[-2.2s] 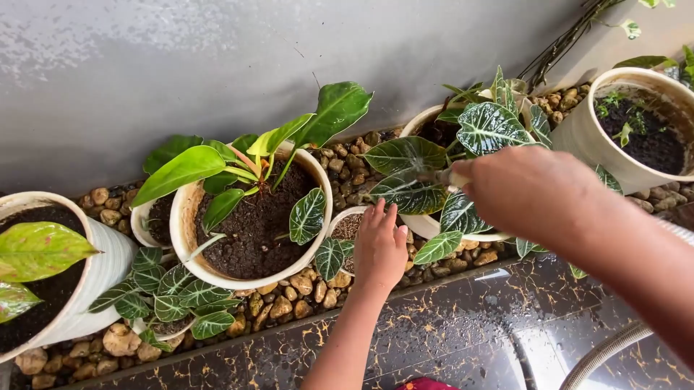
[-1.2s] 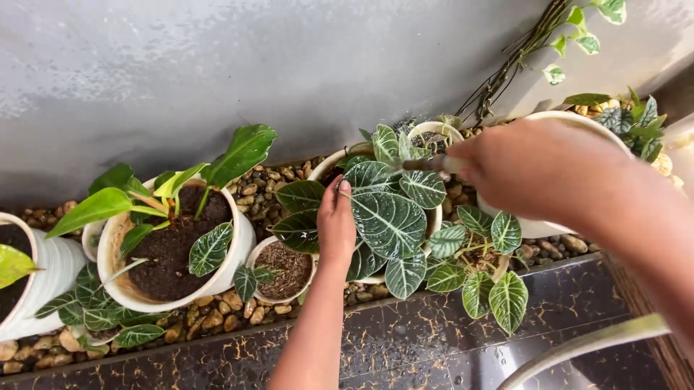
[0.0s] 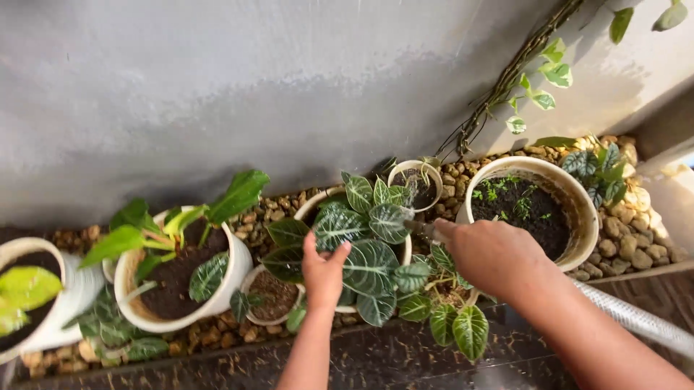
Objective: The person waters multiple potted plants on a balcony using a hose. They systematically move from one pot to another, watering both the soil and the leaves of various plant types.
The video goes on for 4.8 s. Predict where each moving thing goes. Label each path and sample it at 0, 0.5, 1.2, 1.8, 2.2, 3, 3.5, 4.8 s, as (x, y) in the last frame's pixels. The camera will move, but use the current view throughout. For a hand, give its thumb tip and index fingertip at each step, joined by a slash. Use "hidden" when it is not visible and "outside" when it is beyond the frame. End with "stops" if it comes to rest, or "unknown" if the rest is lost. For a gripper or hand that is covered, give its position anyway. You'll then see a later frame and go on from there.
braided garden hose with brass nozzle: (429, 231) (425, 250) (439, 259) (366, 272) (365, 260) (465, 278) (505, 278) (531, 321)
left hand: (351, 244)/(313, 232) (345, 265)/(303, 274) (324, 259)/(319, 274) (325, 245)/(313, 249) (330, 238)/(312, 239) (414, 280)/(402, 259) (447, 273)/(446, 269) (457, 296)/(439, 283)
right hand: (455, 243)/(440, 228) (452, 266)/(430, 243) (468, 271)/(451, 253) (390, 283)/(373, 264) (392, 273)/(376, 254) (492, 296)/(472, 266) (530, 296)/(512, 276) (555, 337)/(533, 314)

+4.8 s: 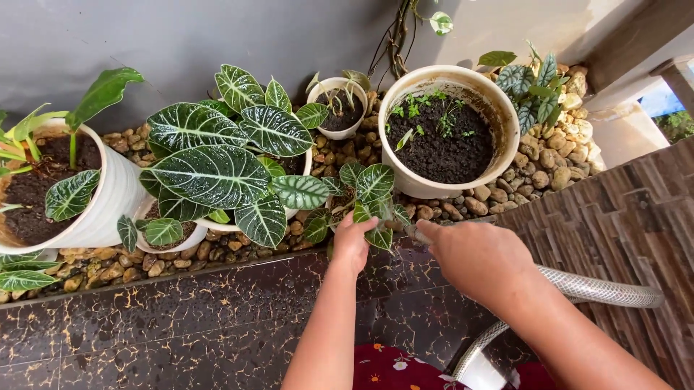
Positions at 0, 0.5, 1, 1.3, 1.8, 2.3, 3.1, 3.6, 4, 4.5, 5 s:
braided garden hose with brass nozzle: (418, 233) (402, 207) (386, 206) (415, 209) (426, 210) (394, 190) (374, 77) (361, 72) (371, 86) (384, 109) (379, 111)
left hand: (370, 224)/(357, 213) (369, 234)/(353, 219) (338, 213)/(315, 213) (345, 206)/(320, 205) (347, 209)/(320, 206) (358, 193)/(351, 177) (328, 173)/(315, 160) (333, 179)/(315, 162) (342, 124)/(344, 133) (369, 100)/(375, 117) (366, 101)/(367, 120)
right hand: (437, 247)/(423, 227) (420, 221)/(409, 203) (405, 218)/(395, 204) (434, 214)/(427, 208) (444, 212)/(444, 225) (412, 196)/(401, 184) (385, 81)/(382, 92) (378, 72)/(375, 78) (386, 90)/(382, 85) (400, 123)/(394, 105) (394, 123)/(389, 108)

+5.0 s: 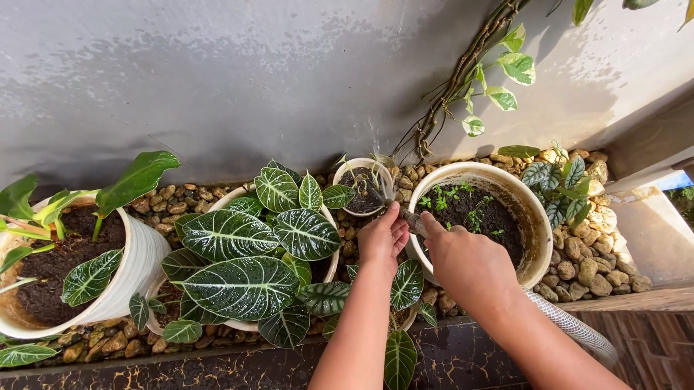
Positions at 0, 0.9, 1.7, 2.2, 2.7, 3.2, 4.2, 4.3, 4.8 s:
braided garden hose with brass nozzle: (416, 223) (401, 209) (496, 257) (529, 266) (513, 289) (621, 208) (582, 179) (576, 188) (485, 227)
left hand: (399, 200)/(398, 215) (357, 238)/(352, 227) (386, 241)/(383, 230) (454, 235)/(451, 222) (456, 270)/(456, 249) (463, 268)/(453, 248) (449, 271)/(445, 261) (446, 272)/(443, 262) (443, 263)/(456, 245)
right hand: (433, 241)/(426, 219) (418, 216)/(407, 201) (515, 272)/(495, 250) (544, 297)/(532, 261) (532, 310)/(514, 282) (658, 244)/(626, 202) (594, 200)/(575, 192) (590, 212)/(571, 210) (509, 254)/(484, 231)

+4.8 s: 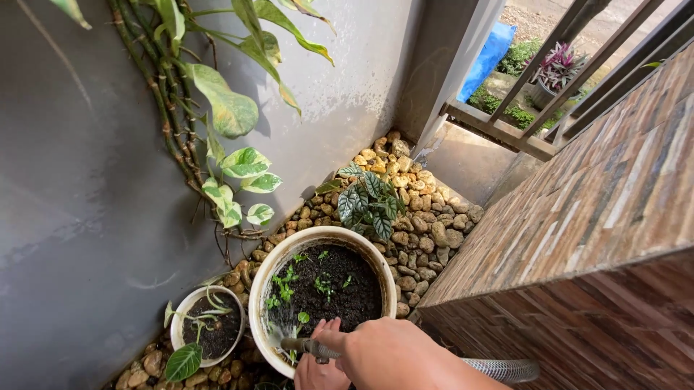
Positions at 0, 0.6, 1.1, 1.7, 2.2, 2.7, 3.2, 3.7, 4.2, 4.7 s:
braided garden hose with brass nozzle: (318, 348) (275, 124) (293, 258) outside outside outside (373, 351) outside outside outside
left hand: (336, 345)/(335, 319) (277, 335)/(259, 311) outside/(218, 371) outside outside outside/(252, 385) outside/(381, 365) outside outside outside
right hand: (348, 368)/(323, 345) (310, 164)/(293, 103) (316, 265)/(293, 244) outside outside outside (384, 369)/(367, 335) outside outside outside

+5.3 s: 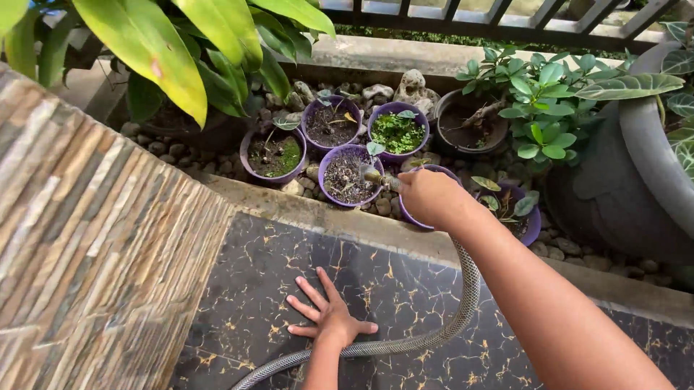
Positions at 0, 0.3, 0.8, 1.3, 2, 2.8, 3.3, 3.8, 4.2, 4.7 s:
braided garden hose with brass nozzle: (393, 182) (384, 213) (345, 205) (364, 237) (429, 224) (419, 199) (431, 189) (475, 220) (492, 214) (515, 260)
left hand: (375, 330)/(315, 273) (378, 351)/(327, 293) (386, 336)/(342, 307) (303, 195)/(311, 192) (400, 201)/(404, 207) (396, 226)/(391, 231) (403, 302)/(398, 293) (419, 293)/(413, 285) (417, 306)/(409, 296) (420, 315)/(410, 300)
right hand: (427, 197)/(409, 193) (398, 219)/(391, 207) (351, 210)/(349, 197) (384, 251)/(373, 224) (444, 241)/(437, 214) (434, 214)/(429, 198) (443, 190)/(433, 182) (490, 226)/(476, 215) (510, 225)/(502, 207) (534, 271)/(523, 253)

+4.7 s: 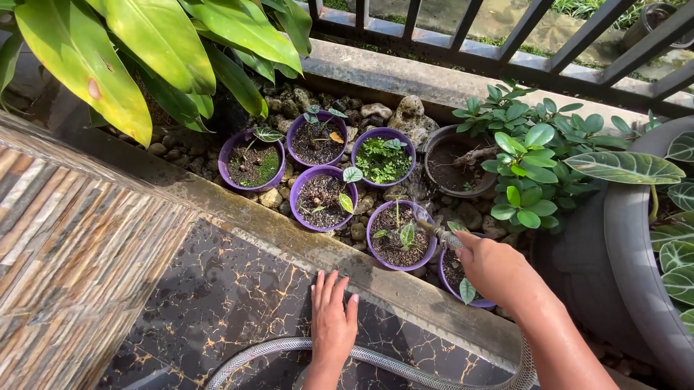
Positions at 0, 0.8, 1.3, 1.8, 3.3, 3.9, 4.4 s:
braided garden hose with brass nozzle: (449, 239) (468, 199) (580, 225) (558, 259) (442, 303) (618, 288) outside
left hand: (354, 294)/(348, 279) (356, 303)/(341, 271) (349, 303)/(335, 274) (413, 296)/(398, 269) (400, 232)/(398, 228) (522, 217)/(514, 214) outside/(693, 260)
right hand: (464, 250)/(460, 234) (482, 211)/(480, 193) (600, 245)/(598, 225) (580, 279)/(570, 258) (455, 335)/(453, 297) (633, 345)/(634, 297) outside

